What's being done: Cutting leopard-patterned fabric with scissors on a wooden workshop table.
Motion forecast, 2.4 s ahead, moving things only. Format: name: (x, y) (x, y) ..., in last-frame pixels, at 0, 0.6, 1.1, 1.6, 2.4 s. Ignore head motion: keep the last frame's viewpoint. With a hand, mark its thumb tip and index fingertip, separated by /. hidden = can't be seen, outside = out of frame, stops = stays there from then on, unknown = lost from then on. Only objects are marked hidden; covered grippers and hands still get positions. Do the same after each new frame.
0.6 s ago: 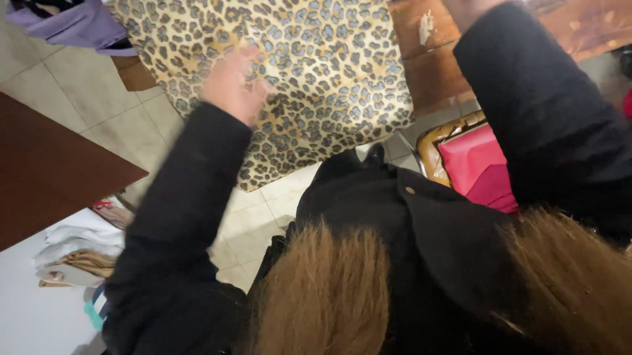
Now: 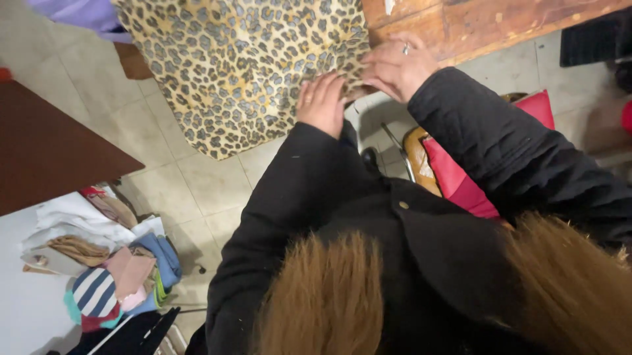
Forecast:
leopard-print fabric with brown backing: (247, 64) outside outside outside outside
left hand: (339, 103)/(340, 74) outside outside unknown
right hand: (369, 81)/(366, 76) outside outside outside outside

